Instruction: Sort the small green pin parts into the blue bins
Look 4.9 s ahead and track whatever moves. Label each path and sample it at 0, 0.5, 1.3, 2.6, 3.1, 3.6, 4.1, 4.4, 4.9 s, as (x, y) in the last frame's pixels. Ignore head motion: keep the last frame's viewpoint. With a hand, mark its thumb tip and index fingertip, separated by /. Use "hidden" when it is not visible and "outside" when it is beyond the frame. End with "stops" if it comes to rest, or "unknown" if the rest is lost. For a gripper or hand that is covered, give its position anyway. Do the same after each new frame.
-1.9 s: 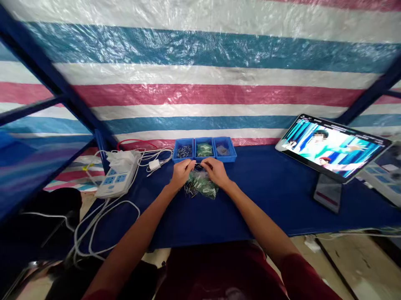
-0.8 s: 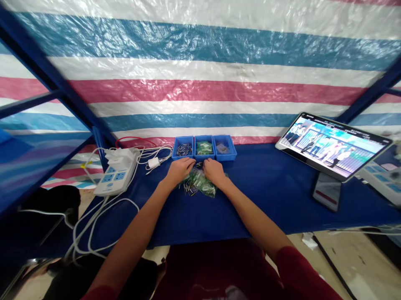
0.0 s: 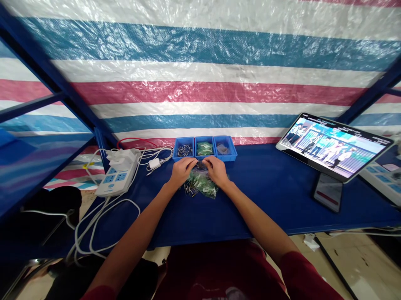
small clear plastic bag of parts: hidden (200, 167) (201, 167) (201, 162) (201, 164) (202, 163) (202, 166) (201, 166) (214, 171)
left hand: (196, 162)/(197, 164) (183, 151)/(182, 146) (196, 163)/(199, 163) (198, 161)/(196, 156) (199, 162)/(200, 162) (198, 162)/(198, 164) (201, 164)/(200, 164) (198, 161)/(198, 159) (197, 162)/(198, 162)
right hand: (204, 160)/(202, 163) (206, 159)/(204, 165) (203, 171)/(204, 171) (209, 163)/(200, 160) (206, 159)/(204, 161) (208, 161)/(200, 159) (204, 160)/(205, 163) (200, 165)/(202, 168) (213, 156)/(212, 155)

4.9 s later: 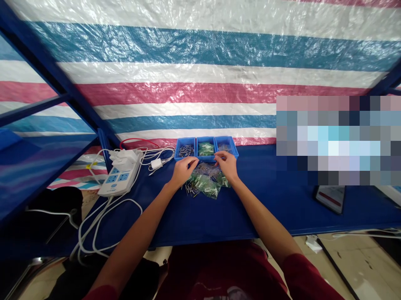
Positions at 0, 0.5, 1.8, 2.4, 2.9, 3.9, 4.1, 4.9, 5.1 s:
small clear plastic bag of parts: (203, 168) (203, 168) (203, 166) (203, 165) (203, 167) (216, 170) (215, 171) hidden hidden
left hand: (198, 162)/(199, 162) (199, 166)/(201, 167) (200, 162)/(200, 162) (200, 161)/(199, 164) (201, 163)/(201, 162) (191, 154)/(194, 158) (196, 158)/(197, 162) (201, 163)/(200, 153) (202, 165)/(201, 164)
right hand: (215, 156)/(214, 155) (212, 166)/(213, 167) (205, 163)/(202, 164) (209, 164)/(201, 158) (206, 162)/(203, 163) (212, 154)/(211, 158) (219, 152)/(218, 153) (209, 161)/(207, 163) (209, 160)/(207, 163)

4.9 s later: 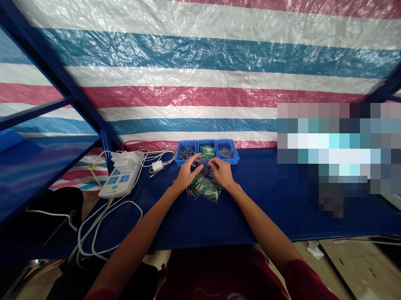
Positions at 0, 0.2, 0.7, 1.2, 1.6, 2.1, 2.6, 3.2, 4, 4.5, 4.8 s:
small clear plastic bag of parts: (206, 167) (205, 168) (204, 168) (204, 169) (202, 166) (204, 168) (204, 169) (205, 170) (202, 164) (215, 172) (216, 173)
left hand: (202, 166)/(202, 156) (202, 168)/(202, 166) (202, 165)/(200, 169) (202, 165)/(203, 163) (202, 166)/(199, 161) (203, 166)/(201, 162) (203, 166)/(203, 164) (203, 168)/(202, 166) (200, 164)/(197, 161) (195, 158)/(197, 161) (197, 160)/(199, 164)
right hand: (210, 163)/(208, 166) (210, 163)/(208, 165) (208, 168)/(201, 164) (209, 164)/(206, 165) (210, 166)/(202, 160) (208, 164)/(206, 161) (207, 165)/(204, 165) (205, 165)/(203, 167) (205, 168)/(202, 160) (214, 157)/(213, 160) (221, 155)/(221, 153)

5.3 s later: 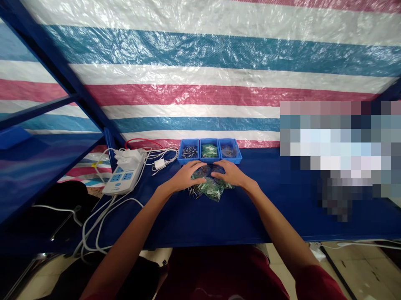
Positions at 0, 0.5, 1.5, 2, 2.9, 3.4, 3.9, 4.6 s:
clear bag of green pins: (213, 191) (206, 182) (206, 176) (207, 175) (206, 161) (207, 160) (205, 161) (215, 178)
left hand: (206, 181)/(207, 165) (206, 191)/(206, 167) (199, 165)/(203, 163) (199, 155)/(201, 155) (204, 162)/(202, 164) (201, 161)/(203, 163) unknown
right hand: (212, 175)/(212, 164) (206, 191)/(207, 168) (209, 174)/(209, 168) (208, 166)/(209, 168) (213, 161)/(207, 155) (211, 161)/(209, 162) (215, 165)/(207, 156) (213, 153)/(214, 157)

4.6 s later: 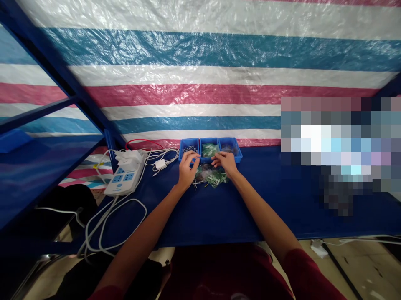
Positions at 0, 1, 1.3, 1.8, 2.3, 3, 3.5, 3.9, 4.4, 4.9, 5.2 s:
clear bag of green pins: hidden hidden (212, 173) (206, 162) (206, 161) (206, 160) (205, 164) (204, 165) (205, 163) (205, 164) (211, 148)
left hand: (199, 159)/(201, 157) (199, 154)/(203, 155) (199, 158)/(201, 157) (205, 164)/(203, 162) (204, 164)/(204, 163) (205, 163)/(201, 156) (204, 163)/(203, 164) (202, 161)/(197, 157) (204, 162)/(200, 158) (201, 158)/(199, 155) (197, 156)/(199, 156)
right hand: (213, 152)/(214, 156) (214, 181)/(214, 171) (210, 168)/(214, 167) (216, 163)/(207, 156) (211, 161)/(211, 166) (210, 163)/(207, 162) (211, 162)/(209, 163) (212, 165)/(204, 160) (209, 162)/(208, 166) (211, 163)/(207, 162) (211, 148)/(213, 148)

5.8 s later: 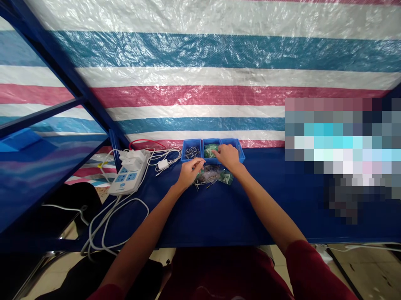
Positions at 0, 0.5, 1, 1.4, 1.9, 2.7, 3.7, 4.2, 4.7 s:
small clear plastic bag of parts: (211, 175) (211, 175) (211, 175) (211, 175) (212, 172) (208, 161) stops
left hand: (204, 163)/(206, 163) (205, 190)/(203, 169) (210, 183)/(208, 167) (210, 183)/(208, 167) (210, 182)/(207, 166) (209, 163)/(205, 156) stops
right hand: (213, 152)/(218, 154) (213, 183)/(215, 168) (212, 179)/(213, 168) (214, 176)/(214, 170) (217, 167)/(217, 169) (211, 157)/(211, 158) (211, 162)/(209, 164) (213, 162)/(210, 164) (215, 164)/(208, 159)

